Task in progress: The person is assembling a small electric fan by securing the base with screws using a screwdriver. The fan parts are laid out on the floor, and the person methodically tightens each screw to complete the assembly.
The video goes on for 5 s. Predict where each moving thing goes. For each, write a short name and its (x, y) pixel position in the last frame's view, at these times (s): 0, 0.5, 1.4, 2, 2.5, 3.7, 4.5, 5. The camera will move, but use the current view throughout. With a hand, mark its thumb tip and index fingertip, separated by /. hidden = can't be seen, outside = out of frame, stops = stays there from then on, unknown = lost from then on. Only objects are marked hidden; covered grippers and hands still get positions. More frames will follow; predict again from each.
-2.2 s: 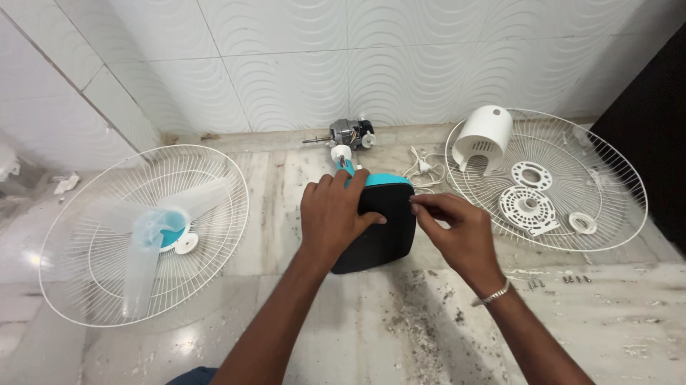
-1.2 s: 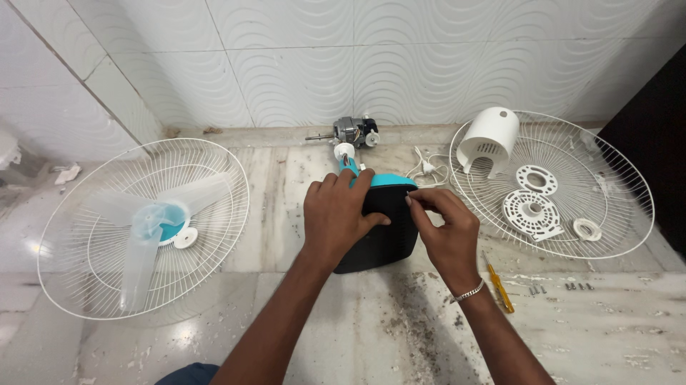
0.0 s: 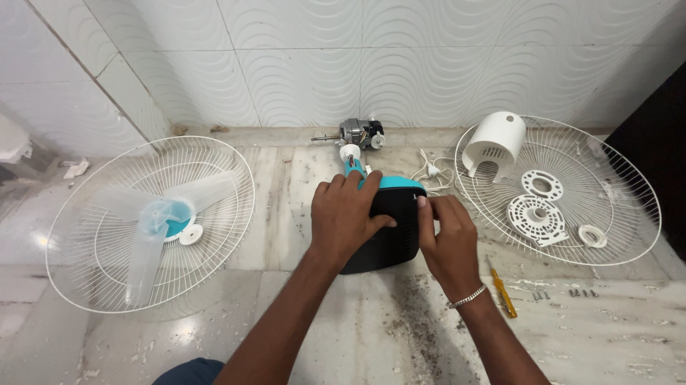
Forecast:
yellow-handled screwdriver: (499, 287) (499, 287) (499, 287) (499, 287) (499, 287) (496, 281) (447, 226) (444, 229)
right hand: (421, 201)/(424, 209) (412, 205)/(420, 199) (411, 196)/(420, 205) (423, 195)/(426, 208) (488, 191)/(485, 198) (490, 282)/(495, 273) (439, 229)/(446, 215) (436, 231)/(441, 218)

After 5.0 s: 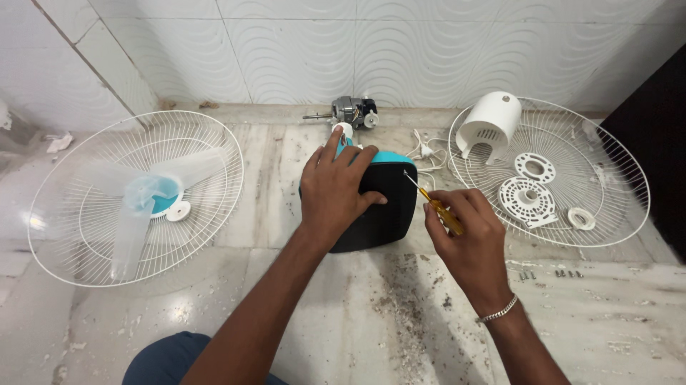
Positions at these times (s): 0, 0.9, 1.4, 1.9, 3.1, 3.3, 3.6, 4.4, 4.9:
right hand: (427, 207)/(433, 194) (422, 206)/(430, 195) (418, 201)/(426, 203) (439, 201)/(439, 206) (416, 209)/(425, 201) (421, 203)/(428, 202) (433, 200)/(429, 207) (423, 210)/(429, 197) (420, 209)/(425, 194)

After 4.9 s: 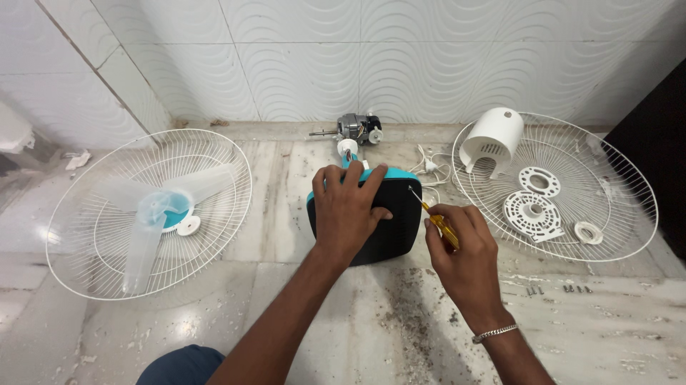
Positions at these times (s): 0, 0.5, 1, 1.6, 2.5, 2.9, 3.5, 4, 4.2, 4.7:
yellow-handled screwdriver: (435, 218) (431, 216) (442, 219) (438, 217) (435, 219) (436, 218) (427, 217) (447, 216) (455, 213) (434, 221)
right hand: (427, 224)/(432, 210) (423, 218)/(433, 215) (447, 214)/(437, 220) (430, 221)/(439, 211) (426, 221)/(435, 214) (429, 220)/(436, 210) (422, 223)/(431, 216) (457, 214)/(443, 221) (450, 211)/(449, 209) (426, 222)/(433, 213)

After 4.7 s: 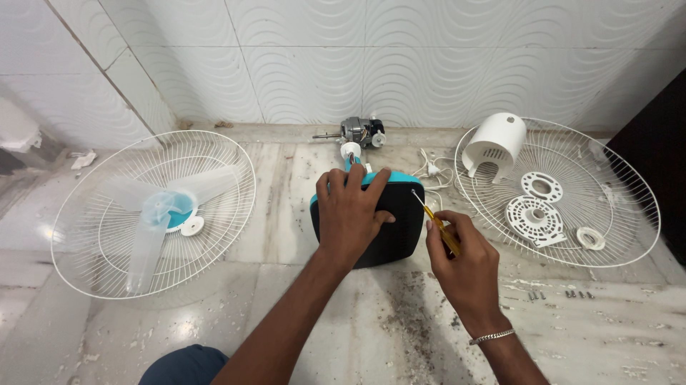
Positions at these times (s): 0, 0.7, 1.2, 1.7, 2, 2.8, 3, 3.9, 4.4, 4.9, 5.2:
yellow-handled screwdriver: (437, 224) (429, 222) (447, 218) (470, 206) (467, 209) (456, 220) (463, 220) (465, 223) (466, 223) (439, 223) (439, 222)
right hand: (430, 225)/(437, 216) (427, 223)/(433, 227) (460, 216)/(442, 220) (463, 212)/(472, 195) (460, 214)/(472, 195) (450, 221)/(463, 218) (456, 219)/(468, 217) (457, 224)/(465, 220) (457, 224)/(471, 216) (435, 231)/(441, 215) (436, 230)/(442, 214)

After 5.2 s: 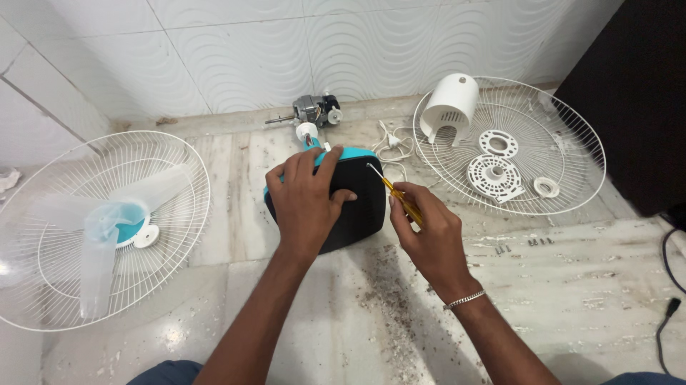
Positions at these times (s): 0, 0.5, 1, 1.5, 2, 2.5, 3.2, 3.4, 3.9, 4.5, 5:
yellow-handled screwdriver: (396, 195) (395, 194) (393, 192) (395, 196) (404, 192) (399, 203) (410, 192) (415, 197) (400, 198) (395, 200) (388, 200)
right hand: (393, 203)/(398, 187) (392, 202)/(395, 187) (387, 197)/(393, 179) (403, 191)/(389, 198) (397, 198)/(401, 182) (391, 206)/(395, 193) (406, 200)/(411, 180) (407, 198)/(415, 191) (395, 202)/(404, 190) (389, 206)/(398, 196) (382, 207)/(389, 200)

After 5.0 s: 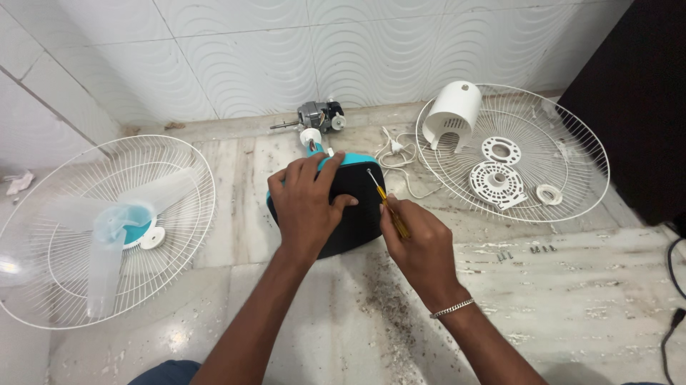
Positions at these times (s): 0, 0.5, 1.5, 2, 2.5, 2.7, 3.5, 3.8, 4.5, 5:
right hand: (382, 210)/(389, 203) (383, 209)/(387, 210) (393, 202)/(402, 192) (387, 207)/(399, 206) (387, 202)/(392, 209) (394, 197)/(394, 210) (388, 202)/(396, 193) (388, 201)/(397, 193) (383, 198)/(395, 205) (393, 196)/(393, 207)

